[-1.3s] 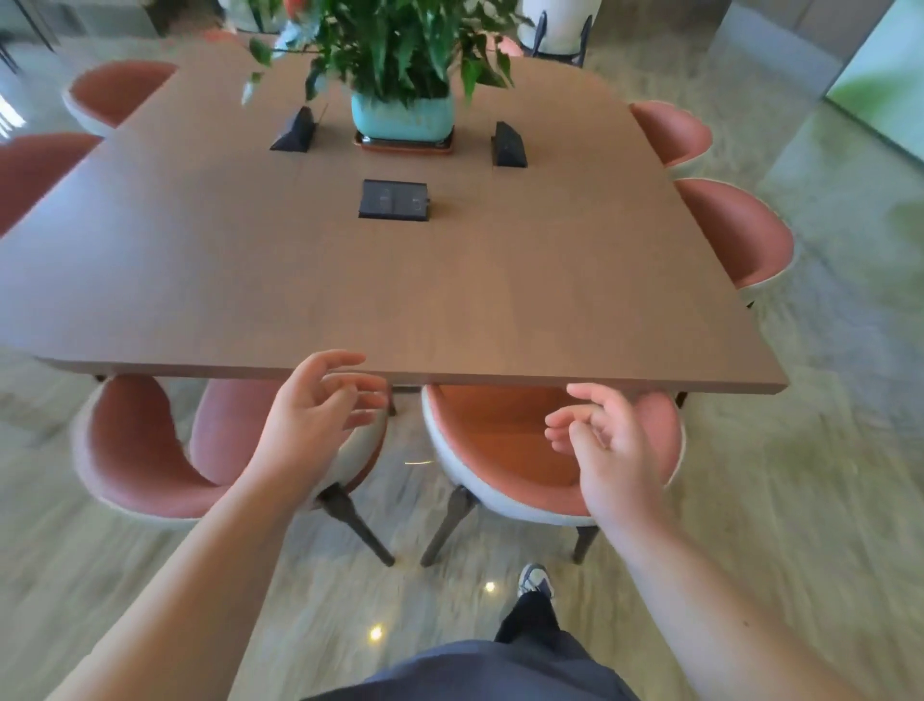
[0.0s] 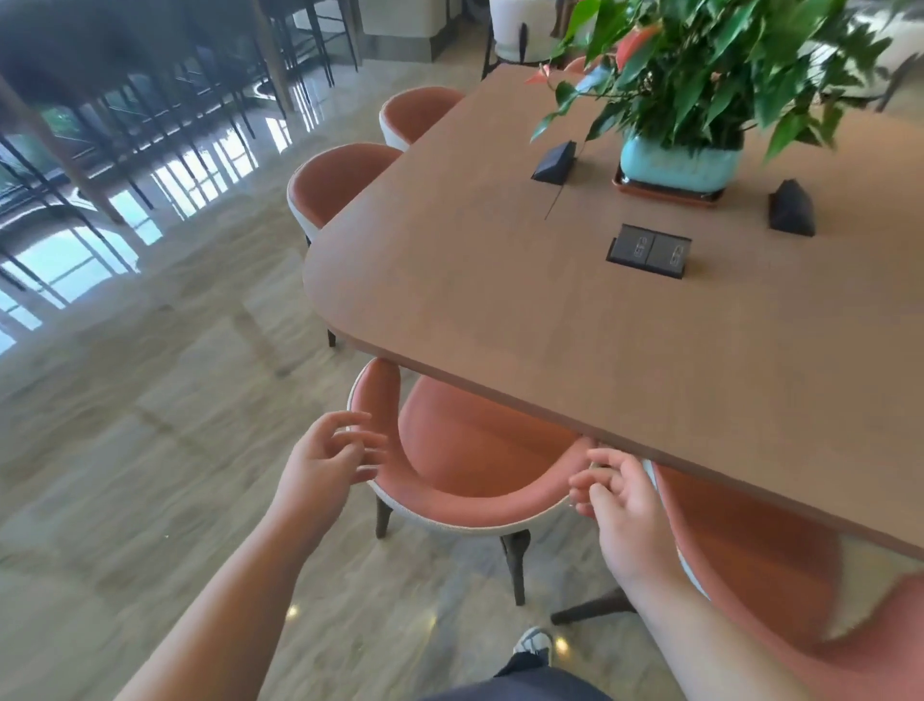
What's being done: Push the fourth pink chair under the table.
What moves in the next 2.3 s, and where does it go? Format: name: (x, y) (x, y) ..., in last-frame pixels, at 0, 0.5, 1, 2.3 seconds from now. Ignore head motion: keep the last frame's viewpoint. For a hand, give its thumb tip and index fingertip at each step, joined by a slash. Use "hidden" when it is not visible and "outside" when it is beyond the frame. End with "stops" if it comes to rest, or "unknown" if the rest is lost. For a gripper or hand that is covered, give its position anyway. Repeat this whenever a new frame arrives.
left hand: (347, 449)/(370, 425) (371, 418)/(379, 400) (375, 394)/(348, 389) (391, 405)/(380, 402)
right hand: (599, 490)/(584, 461) (587, 492)/(587, 476) (554, 466)/(592, 485) (586, 479)/(605, 489)

